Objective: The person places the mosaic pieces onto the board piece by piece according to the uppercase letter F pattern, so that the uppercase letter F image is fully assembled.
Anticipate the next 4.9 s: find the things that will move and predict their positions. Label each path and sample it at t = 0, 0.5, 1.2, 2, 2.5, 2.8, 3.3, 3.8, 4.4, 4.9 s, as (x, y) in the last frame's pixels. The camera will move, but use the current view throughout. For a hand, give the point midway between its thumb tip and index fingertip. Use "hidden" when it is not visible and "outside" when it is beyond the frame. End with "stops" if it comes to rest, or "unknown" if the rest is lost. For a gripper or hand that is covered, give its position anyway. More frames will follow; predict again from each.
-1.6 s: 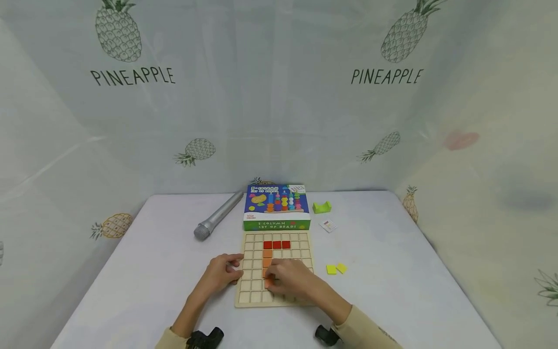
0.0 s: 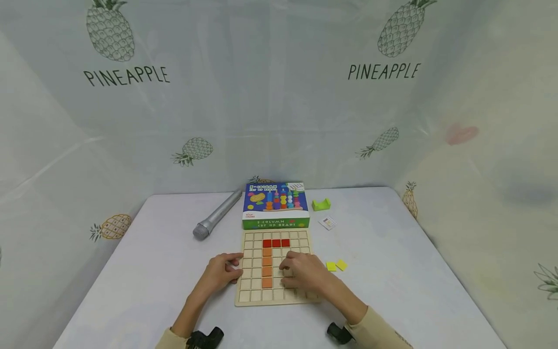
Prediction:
yellow square mosaic tile: (331, 267) (331, 267) (331, 266) (321, 264) (301, 263) (288, 262) (277, 260) stops
right hand: (281, 280) (320, 271) (334, 273) (324, 270) (302, 268) (289, 267) (277, 265) (276, 266) (279, 265) (303, 265)

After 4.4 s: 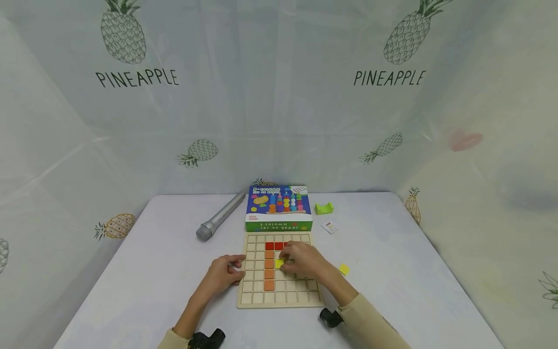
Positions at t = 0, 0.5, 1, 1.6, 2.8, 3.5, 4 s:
yellow square mosaic tile: (344, 269) (344, 269) (344, 269) (346, 266) (345, 267) (320, 261) (302, 263)
right hand: (281, 267) (306, 268) (336, 271) (350, 274) (349, 274) (323, 267) (302, 268)

